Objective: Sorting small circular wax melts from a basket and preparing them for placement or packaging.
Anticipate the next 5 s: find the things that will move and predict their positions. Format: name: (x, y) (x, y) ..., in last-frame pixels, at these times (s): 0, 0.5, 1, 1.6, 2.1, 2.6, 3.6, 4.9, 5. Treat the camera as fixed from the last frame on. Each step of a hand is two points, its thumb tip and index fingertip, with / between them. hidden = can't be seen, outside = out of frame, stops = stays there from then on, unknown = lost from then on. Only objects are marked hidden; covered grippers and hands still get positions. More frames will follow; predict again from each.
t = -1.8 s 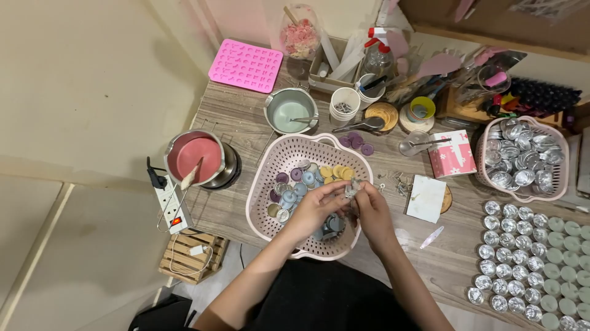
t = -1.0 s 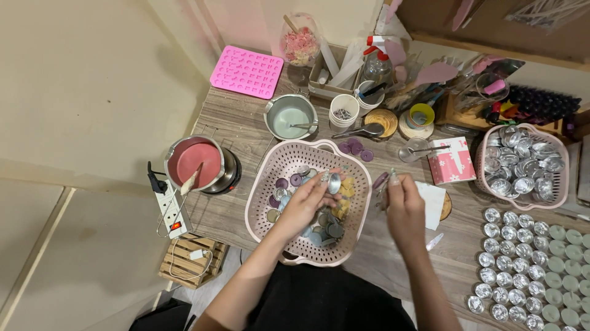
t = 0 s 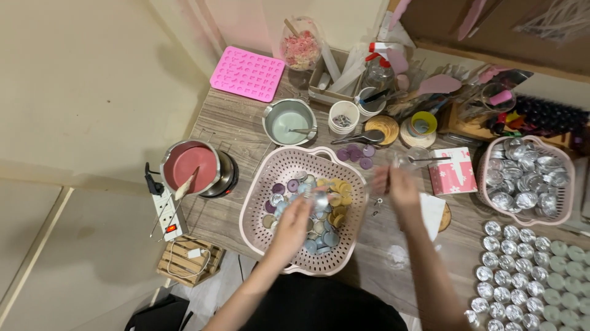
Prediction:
aluminium tealight cup: (318, 198) (440, 204) (521, 207) hidden hidden hidden hidden hidden hidden
aluminium tealight cup: hidden hidden hidden hidden (313, 178) (315, 196) (337, 207) (426, 206) (479, 203)
purple wax disc: hidden hidden hidden hidden (314, 175) (320, 193) (341, 206) hidden hidden
left hand: (311, 199)/(326, 190) (349, 215)/(348, 190) (298, 184)/(292, 168) (305, 186)/(302, 176) (303, 181)/(305, 173) (306, 196)/(313, 187) (335, 216)/(341, 196) (397, 223)/(386, 172) (377, 210)/(371, 173)
right hand: (392, 168)/(376, 175) (455, 203)/(446, 206) (520, 214)/(530, 219) (451, 236)/(459, 231) (328, 200)/(334, 186) (318, 198)/(328, 199) (343, 208)/(342, 217) (439, 198)/(433, 201) (493, 199)/(485, 198)

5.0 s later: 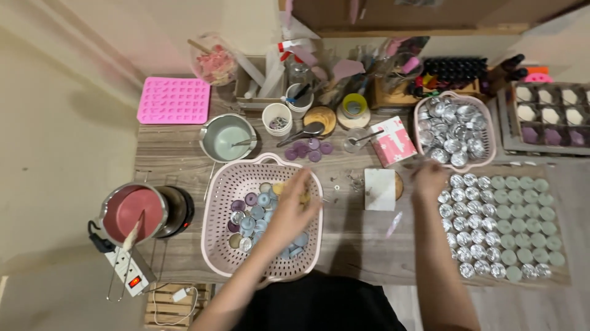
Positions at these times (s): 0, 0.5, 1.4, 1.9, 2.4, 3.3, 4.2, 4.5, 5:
aluminium tealight cup: (419, 165) (457, 147) hidden hidden hidden hidden hidden hidden hidden
aluminium tealight cup: hidden (231, 205) (254, 209) (270, 212) (278, 205) (270, 203) (467, 133) hidden hidden
purple wax disc: hidden (230, 203) (255, 207) (273, 210) (283, 202) (317, 169) hidden hidden hidden
left hand: (322, 202)/(307, 168) (235, 211)/(222, 195) (252, 201)/(244, 200) (267, 221)/(260, 213) (274, 214)/(278, 195) (259, 207)/(263, 194) (236, 213)/(228, 194) (238, 211)/(228, 201) (233, 209)/(235, 203)
right hand: (429, 158)/(422, 159) (454, 149)/(465, 147) (299, 204)/(300, 195) (277, 209)/(283, 216) (287, 203)/(285, 213) (320, 158)/(317, 168) (465, 133)/(470, 132) (405, 166)/(423, 155) (328, 198)/(336, 177)

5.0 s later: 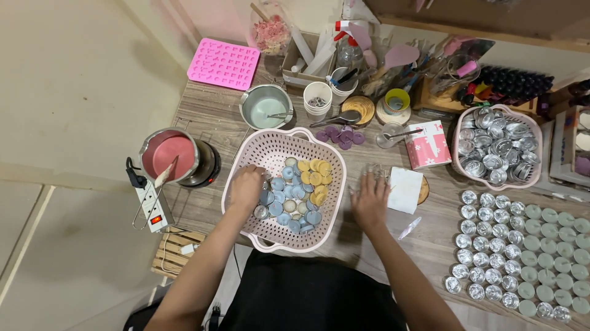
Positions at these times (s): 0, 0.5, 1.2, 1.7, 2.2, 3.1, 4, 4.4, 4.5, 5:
aluminium tealight cup: (265, 176) (266, 174) (306, 182) (317, 189) (328, 189) (262, 162) (394, 188) hidden hidden hidden
purple wax disc: (265, 174) (266, 172) (308, 180) (320, 186) (333, 187) (325, 126) hidden hidden hidden hidden
left hand: (260, 178)/(262, 173) (257, 175)/(261, 172) (295, 183)/(303, 175) (310, 188)/(320, 188) (324, 199)/(328, 179) (259, 166)/(261, 151) (337, 207)/(328, 168) (261, 195)/(248, 173) (261, 193)/(250, 173) (258, 187)/(262, 178)
right hand: (352, 190)/(364, 171) (353, 204)/(363, 177) (308, 189)/(312, 187) (327, 196)/(328, 195) (335, 195)/(332, 188) (327, 124)/(332, 123) (410, 180)/(393, 185) (497, 141)/(497, 141) (490, 139)/(481, 137) (291, 187)/(295, 176)

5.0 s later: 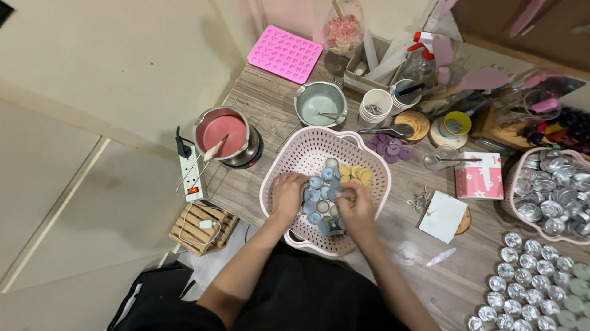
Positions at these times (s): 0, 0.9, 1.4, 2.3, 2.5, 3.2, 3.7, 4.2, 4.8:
aluminium tealight cup: hidden (351, 164) (352, 174) (358, 175) (354, 169) (277, 167) (332, 186) (550, 193) hidden
blue wax disc: hidden (355, 164) (353, 172) (364, 172) (360, 168) hidden hidden hidden hidden
aluminium tealight cup: (292, 185) (292, 185) (292, 185) (292, 185) hidden hidden hidden hidden (324, 183)
purple wax disc: (292, 185) (292, 185) (292, 185) (292, 185) hidden hidden hidden hidden (325, 182)
left hand: (302, 185)/(308, 177) (339, 165)/(348, 160) (339, 166)/(355, 168) (353, 180)/(364, 167) (350, 175)/(360, 163) (270, 164)/(277, 155) (313, 187)/(314, 167) (293, 191)/(296, 179) (316, 180)/(315, 173)
right hand: (340, 194)/(345, 183) (347, 174)/(361, 146) (346, 190)/(366, 157) (364, 183)/(365, 178) (360, 178)/(359, 176) (323, 219)/(331, 209) (340, 178)/(331, 177) (550, 192)/(560, 192) (388, 192)/(394, 176)

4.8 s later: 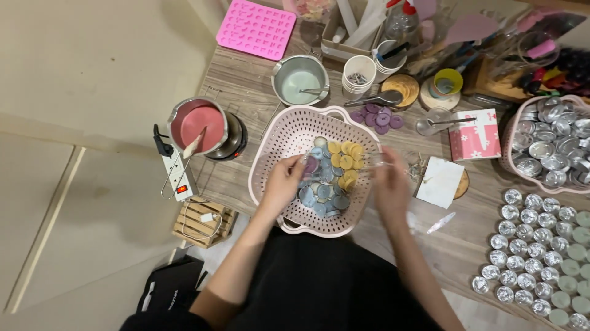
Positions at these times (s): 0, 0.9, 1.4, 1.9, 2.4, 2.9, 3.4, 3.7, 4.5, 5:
aluminium tealight cup: (309, 165) (327, 161) (333, 160) (333, 163) (306, 155) (304, 151) (358, 152) (424, 167) hidden hidden
purple wax disc: (310, 165) (328, 160) (336, 160) (336, 161) (393, 142) (387, 105) hidden hidden hidden hidden
left hand: (301, 163)/(300, 155) (319, 162)/(328, 160) (331, 171)/(334, 148) (330, 171)/(331, 158) (299, 159)/(307, 148) (298, 153)/(305, 135) (352, 155)/(364, 140) (365, 172)/(360, 143) (304, 177)/(300, 155) (295, 161)/(300, 153)
right hand: (376, 166)/(382, 148) (334, 164)/(341, 157) (340, 163)/(344, 158) (341, 169)/(342, 165) (400, 144)/(394, 153) (389, 103)/(397, 110) (384, 143)/(371, 152) (440, 160)/(434, 162) (391, 175)/(397, 159) (364, 184)/(364, 171)

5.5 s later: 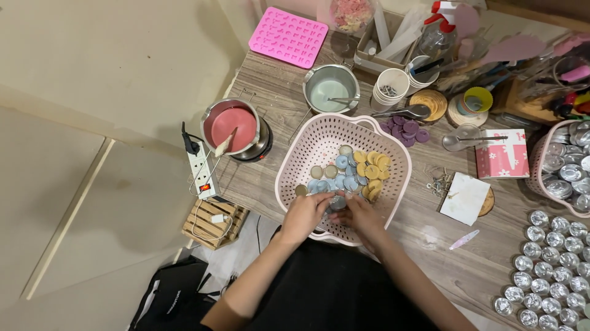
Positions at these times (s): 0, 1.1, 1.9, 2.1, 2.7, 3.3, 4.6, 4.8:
clear cup with metal spoon: (462, 138) (462, 138) (462, 138) (462, 138) (471, 115) (458, 89) stops
blue wax tealight in tin: (337, 202) (350, 191) (367, 193) (358, 188) (346, 164) (354, 168) (374, 165) (375, 163)
left hand: (328, 200)/(332, 193) (345, 191)/(356, 192) (363, 191)/(372, 189) (355, 184)/(366, 181) (346, 155)/(354, 154) (354, 160)/(359, 166) (370, 162)/(375, 161) (372, 161)/(375, 160)
right hand: (348, 194)/(337, 194) (355, 197)/(360, 195) (375, 197)/(376, 200) (411, 176)/(424, 171) (453, 119)/(485, 110) (463, 109)/(496, 99) (384, 172)/(387, 169) (389, 169)/(388, 166)

